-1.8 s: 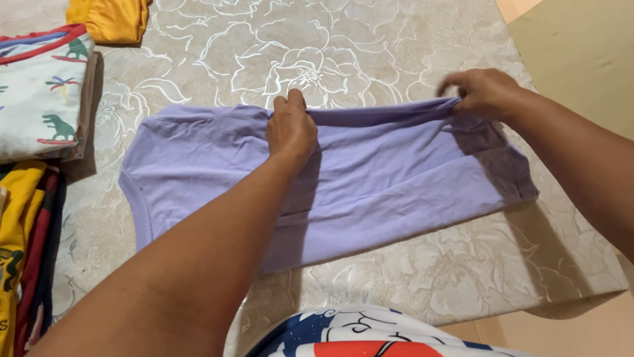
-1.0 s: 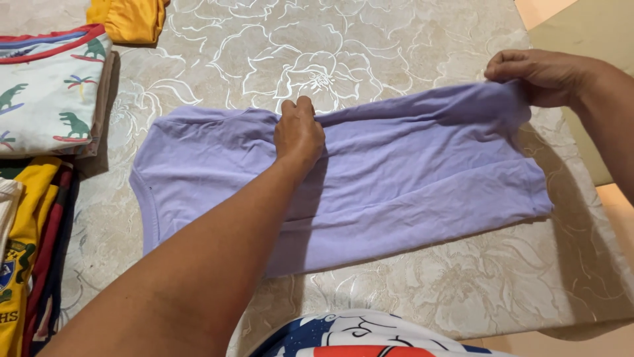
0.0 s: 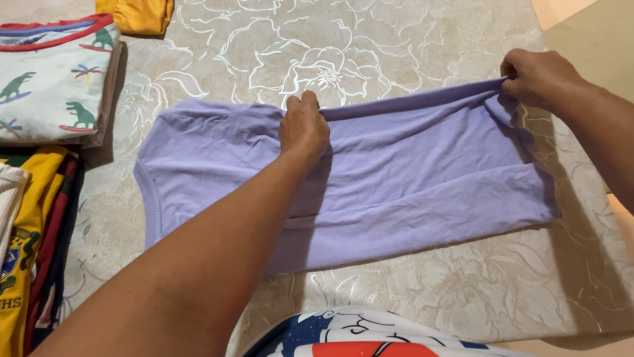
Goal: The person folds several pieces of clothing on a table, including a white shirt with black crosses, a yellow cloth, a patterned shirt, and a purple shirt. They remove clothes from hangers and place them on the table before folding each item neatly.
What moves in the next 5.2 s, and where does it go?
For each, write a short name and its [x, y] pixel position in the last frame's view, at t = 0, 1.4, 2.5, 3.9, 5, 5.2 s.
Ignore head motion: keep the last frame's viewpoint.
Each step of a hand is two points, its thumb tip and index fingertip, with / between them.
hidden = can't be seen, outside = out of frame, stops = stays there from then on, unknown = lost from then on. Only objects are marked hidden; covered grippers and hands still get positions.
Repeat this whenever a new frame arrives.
purple shirt: [347, 182] [352, 211] [325, 228] [308, 274] [325, 234] [327, 228]
left hand: [317, 115]/[313, 107] [343, 207]/[344, 202] [164, 152]/[162, 140] [154, 255]/[146, 240] [134, 234]/[128, 259] [147, 253]/[138, 259]
right hand: [505, 90]/[508, 76] [541, 149]/[549, 132] [255, 185]/[263, 189] [220, 260]/[215, 245] [222, 235]/[233, 216] [236, 242]/[244, 217]

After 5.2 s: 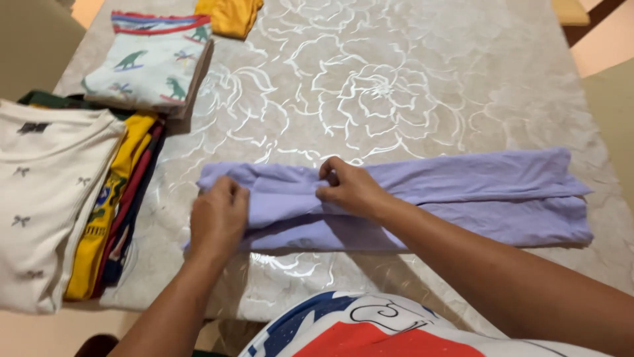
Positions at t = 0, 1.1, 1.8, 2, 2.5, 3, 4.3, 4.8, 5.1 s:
purple shirt: [396, 193] [370, 208] [387, 189] [391, 189] [391, 187] [367, 202] [389, 187] [383, 175] [398, 190]
left hand: [243, 185]/[233, 190] [199, 140]/[186, 131] [203, 130]/[195, 131] [255, 160]/[236, 176] [248, 163]/[239, 164] [265, 162]/[265, 149] [387, 182]/[392, 177] [416, 222]/[426, 187] [407, 205]/[406, 170]
right hand: [316, 191]/[323, 174] [320, 148]/[325, 143] [307, 166]/[314, 152] [307, 166]/[319, 149] [308, 162]/[319, 148] [372, 203]/[370, 188] [587, 163]/[594, 172] [545, 181]/[566, 186] [574, 169]/[569, 163]

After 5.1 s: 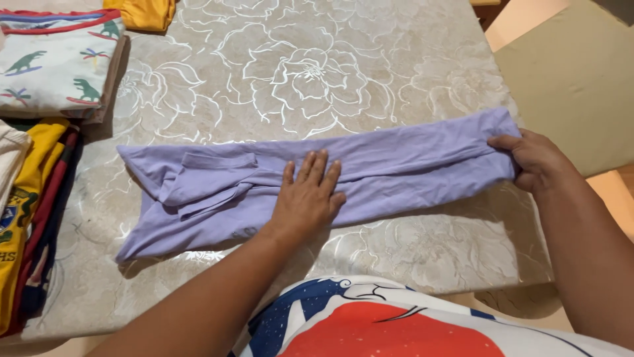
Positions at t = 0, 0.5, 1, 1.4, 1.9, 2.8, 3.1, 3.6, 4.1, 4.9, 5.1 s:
purple shirt: [337, 180] [296, 180] [284, 175] [310, 165] [302, 179] [292, 188] [287, 186] [288, 189] [243, 192] [199, 209] [217, 206]
left hand: [342, 195]/[337, 161] [366, 120]/[383, 133] [366, 136]/[366, 123] [374, 149]/[380, 141] [375, 167]/[364, 143] [354, 179]/[349, 144] [357, 182]/[365, 167] [389, 157]/[387, 153] [238, 155]/[244, 141] [268, 208]/[260, 205] [315, 240]/[304, 217]
right hand: [489, 137]/[485, 132] [401, 153]/[388, 116] [385, 235]/[365, 229] [368, 182]/[372, 160] [411, 220]/[410, 207] [423, 127]/[432, 127] [415, 170]/[412, 172] [419, 146]/[415, 140] [344, 157]/[334, 151] [284, 174]/[281, 187] [303, 150]/[298, 179]

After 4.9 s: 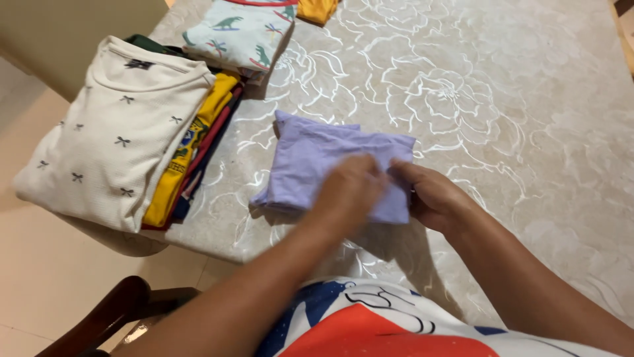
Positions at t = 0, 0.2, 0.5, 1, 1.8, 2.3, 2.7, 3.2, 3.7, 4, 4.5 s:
purple shirt: [327, 164] [332, 170] [332, 169] [340, 175] [345, 137] [253, 106] [240, 13] [234, 52] [191, 59] hidden hidden
left hand: [385, 180]/[375, 177] [411, 225]/[407, 201] [398, 216]/[401, 208] [407, 238]/[410, 224] [326, 115]/[331, 99] [204, 121]/[206, 92] [216, 38]/[210, 28] [248, 90]/[247, 88] [187, 210]/[189, 201] outside outside
right hand: [395, 161]/[384, 172] [414, 146]/[396, 173] [408, 139]/[400, 154] [414, 141]/[410, 152] [353, 176]/[322, 198] [325, 75]/[315, 79] unknown

